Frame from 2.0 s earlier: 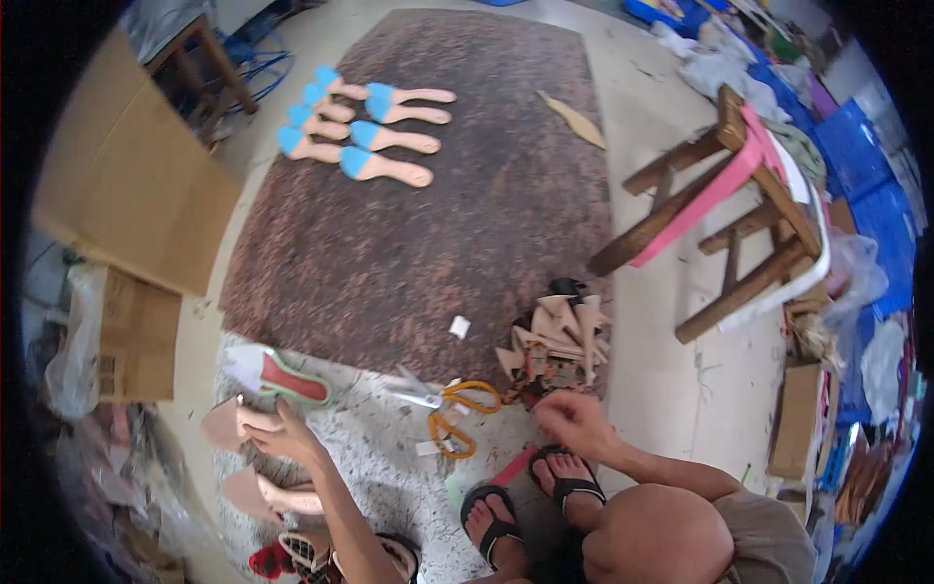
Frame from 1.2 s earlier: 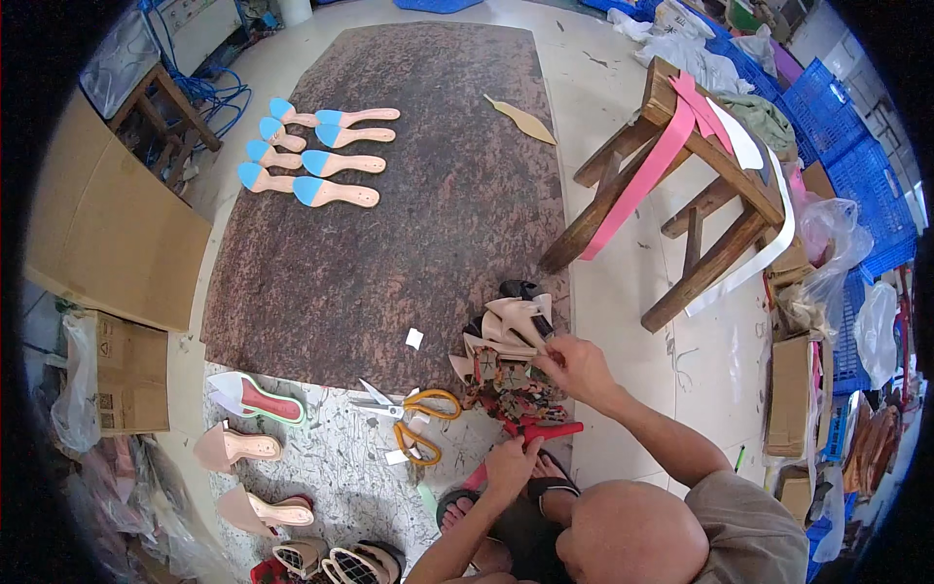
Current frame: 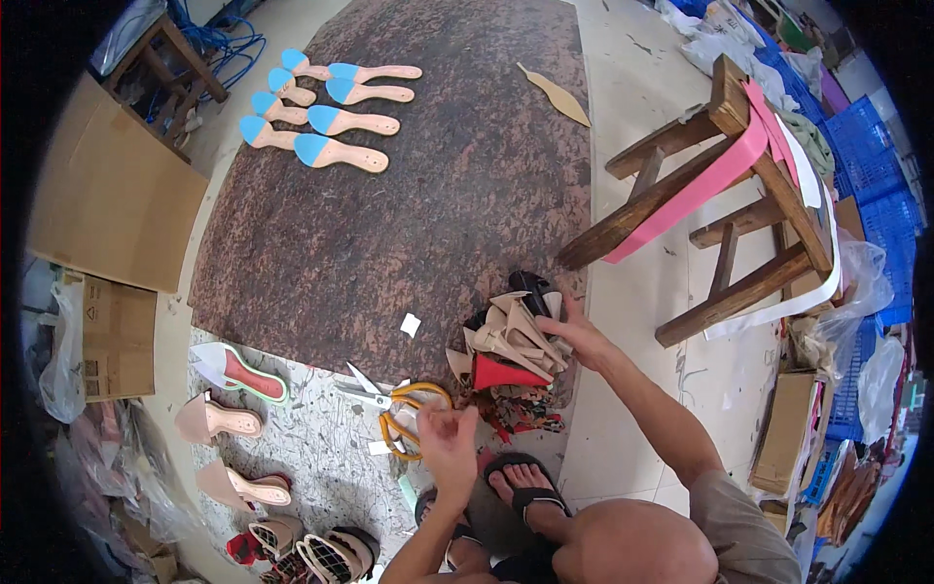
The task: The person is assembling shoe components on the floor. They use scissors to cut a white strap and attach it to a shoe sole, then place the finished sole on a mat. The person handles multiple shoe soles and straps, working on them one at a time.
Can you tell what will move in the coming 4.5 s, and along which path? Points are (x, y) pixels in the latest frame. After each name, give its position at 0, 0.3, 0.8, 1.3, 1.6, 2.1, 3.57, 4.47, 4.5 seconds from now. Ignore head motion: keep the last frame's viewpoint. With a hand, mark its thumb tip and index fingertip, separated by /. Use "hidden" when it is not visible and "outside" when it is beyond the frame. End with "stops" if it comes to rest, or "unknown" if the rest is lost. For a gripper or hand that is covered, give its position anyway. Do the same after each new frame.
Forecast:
bunch of shoe heels: (511, 355) (511, 357) (505, 358) (506, 361) (513, 371) (515, 366) (523, 375) (356, 470) (356, 469)
left hand: (478, 412)/(461, 401) (516, 421)/(500, 418) (501, 392)/(481, 395) (489, 387)/(466, 400) (495, 394)/(485, 396) (495, 401)/(496, 394) (506, 404)/(505, 387) (344, 515)/(352, 493) (345, 513)/(352, 491)
right hand: (540, 319)/(560, 294) (548, 326)/(552, 295) (547, 335)/(544, 306) (548, 348)/(549, 317) (563, 367)/(563, 337) (563, 370)/(566, 338) (564, 385)/(565, 350) (365, 466)/(371, 429) (368, 467)/(372, 428)

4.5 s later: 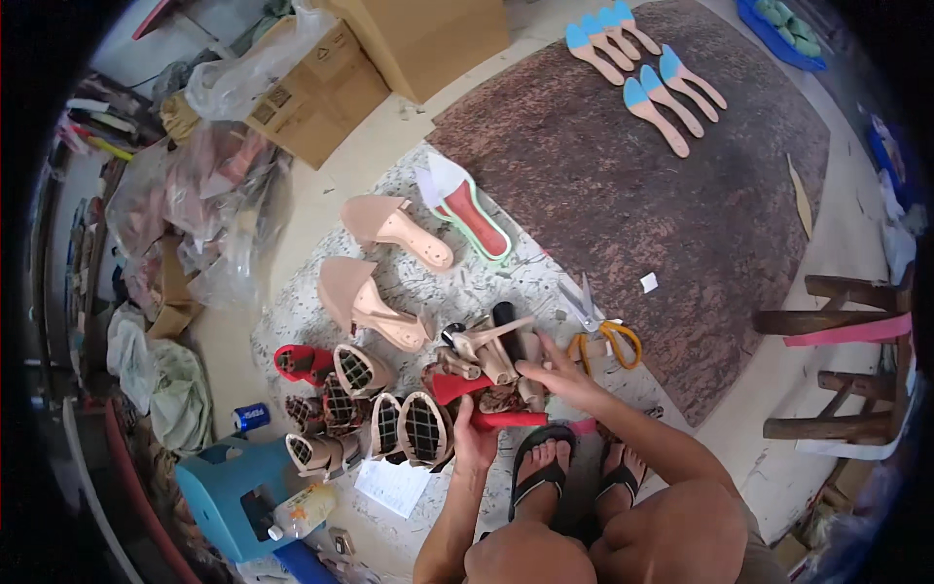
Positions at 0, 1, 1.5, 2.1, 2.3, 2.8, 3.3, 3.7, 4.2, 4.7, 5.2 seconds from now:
long white strap: (861, 450) (861, 450) (861, 450) (861, 450) (861, 450) (861, 450) (861, 450) (861, 450) (881, 443) hidden (734, 296)
left hand: (464, 397)/(482, 382) (492, 424)/(489, 412) (430, 422)/(432, 396) (407, 347)/(409, 340) (411, 340)/(412, 331) (388, 352)/(394, 345) (410, 385)/(415, 375) (438, 396)/(440, 381) (590, 402)/(594, 375) (609, 408)/(617, 378) (678, 308)/(688, 264)
right hand: (527, 370)/(540, 340) (520, 411)/(517, 381) (578, 421)/(576, 401) (677, 436)/(676, 417) (754, 383)/(753, 366) (737, 410)/(733, 393) (740, 412)/(734, 399) (879, 419)/(875, 421) (868, 436)/(861, 439) unknown

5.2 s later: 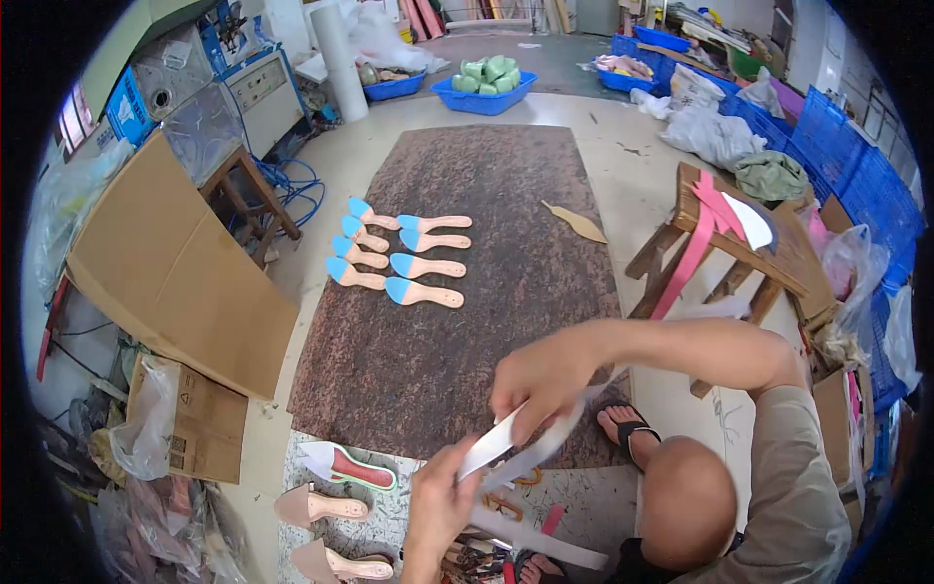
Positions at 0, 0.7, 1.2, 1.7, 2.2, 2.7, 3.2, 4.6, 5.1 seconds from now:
long white strap: (504, 435) (435, 336) (429, 440) (459, 401) (449, 372) (501, 250) hidden (410, 193) (386, 199)
pale peeled-off strip: hidden hidden hidden hidden (418, 391) outside outside stops
left hand: (481, 466)/(467, 436) (464, 422)/(436, 412) (438, 434)/(410, 428) (469, 388)/(450, 375) (369, 455)/(379, 448) outside outside (509, 305)/(470, 294) (440, 478)/(433, 480)
right hand: (522, 432)/(525, 429) (452, 339)/(446, 347) (459, 423)/(444, 421) (469, 334)/(471, 355) (495, 299)/(486, 304) (501, 142)/(487, 144) unknown

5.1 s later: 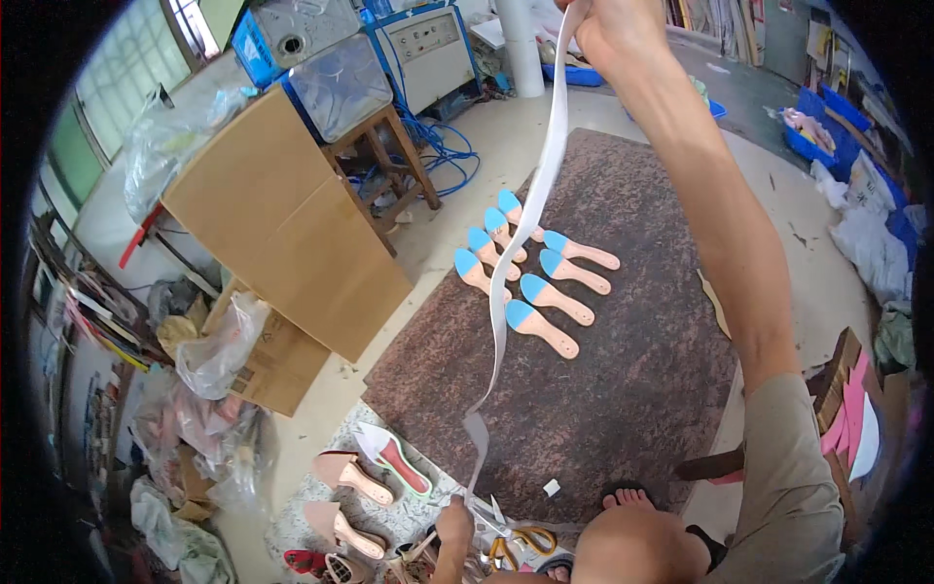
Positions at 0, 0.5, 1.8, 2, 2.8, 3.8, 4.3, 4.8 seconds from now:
long white strap: (511, 255) (583, 327) (499, 453) (487, 450) (480, 427) (515, 500) (513, 501) (497, 492)
pink insole with blue toe: (581, 250) (581, 250) (565, 239) (609, 185) (441, 463) (482, 528) (491, 525) (480, 524)
left hand: (463, 508)/(457, 505) (428, 355)/(447, 347) (370, 463)/(349, 447) (381, 467)/(367, 451) (442, 464)/(450, 437) (485, 516)/(495, 508) (493, 514)/(502, 507) (478, 515)/(481, 509)
right hand: outside (508, 480)/(498, 486) (588, 255)/(593, 230) (613, 212)/(631, 193) (482, 386)/(468, 397) (494, 494)/(491, 498) (490, 495)/(489, 501) (498, 506)/(493, 498)

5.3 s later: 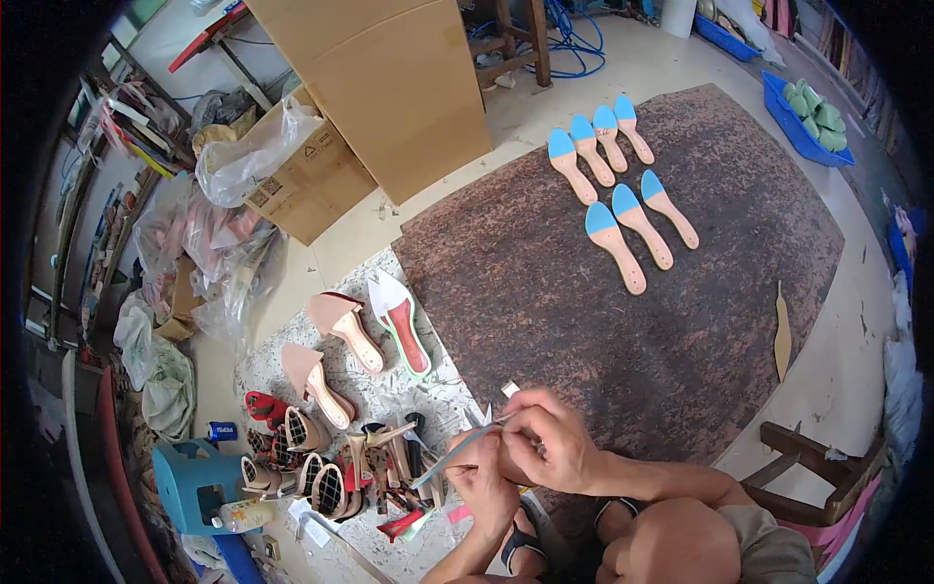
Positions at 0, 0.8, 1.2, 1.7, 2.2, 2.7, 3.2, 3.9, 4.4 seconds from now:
long white strap: (508, 409) (511, 407) (538, 424) (524, 435) (519, 431) (505, 425) (485, 435) (532, 392) (477, 455)
pink insole with blue toe: (474, 447) (478, 442) (478, 447) (486, 453) (486, 452) (481, 454) (471, 460) (441, 480) (442, 470)
left hand: (484, 435)/(485, 430) (472, 426)/(494, 423) (477, 431)/(495, 424) (496, 434)/(512, 427) (493, 436)/(504, 426) (487, 442)/(485, 430) (471, 449)/(476, 434) (468, 463)/(447, 449) (445, 456)/(439, 449)
right hand: (511, 437)/(515, 425) (505, 415)/(498, 410) (524, 405)/(512, 400) (503, 420)/(498, 421) (506, 406)/(499, 412) (498, 435)/(492, 424) (487, 443)/(487, 428) (486, 462)/(489, 453) (488, 455)/(486, 447)

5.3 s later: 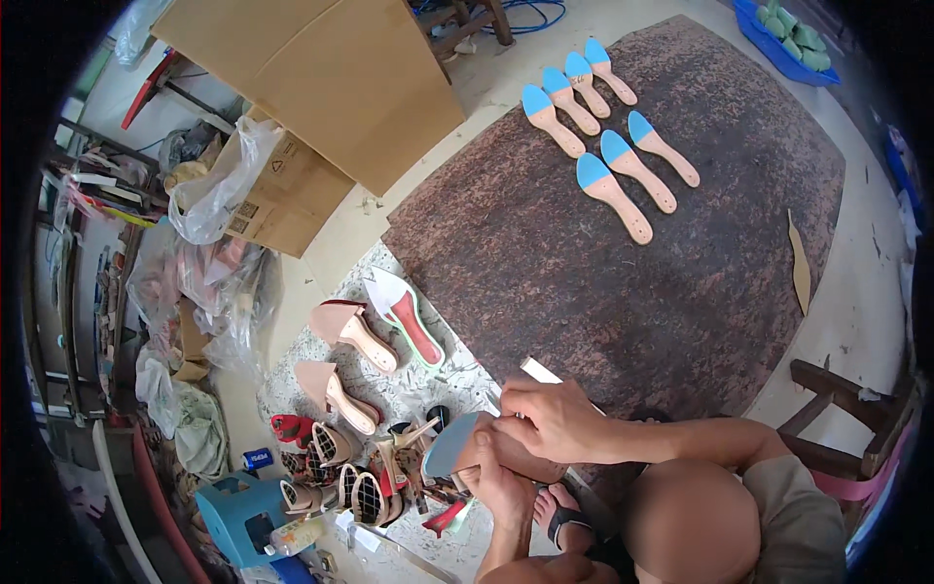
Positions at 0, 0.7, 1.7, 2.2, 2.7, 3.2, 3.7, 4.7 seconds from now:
long white strap: (540, 374) (536, 382) (507, 437) (502, 437) (515, 446) (521, 435) (523, 375) (555, 418)
pink insole with blue toe: (489, 450) (504, 395) (409, 423) (404, 421) (416, 417) (441, 416) (502, 399) (518, 377)
left hand: (480, 436)/(477, 423) (403, 455)/(422, 404) (399, 411)/(419, 404) (398, 408)/(414, 403) (404, 406)/(423, 399) (438, 409)/(464, 395) (519, 399)/(540, 413) (524, 422)/(483, 406)
right hand: (503, 425)/(515, 416) (520, 397)/(531, 397) (561, 450)/(534, 432) (560, 447)/(532, 433) (554, 468)/(531, 452) (527, 438)/(539, 433) (501, 366)/(512, 355) (568, 401)/(558, 394)

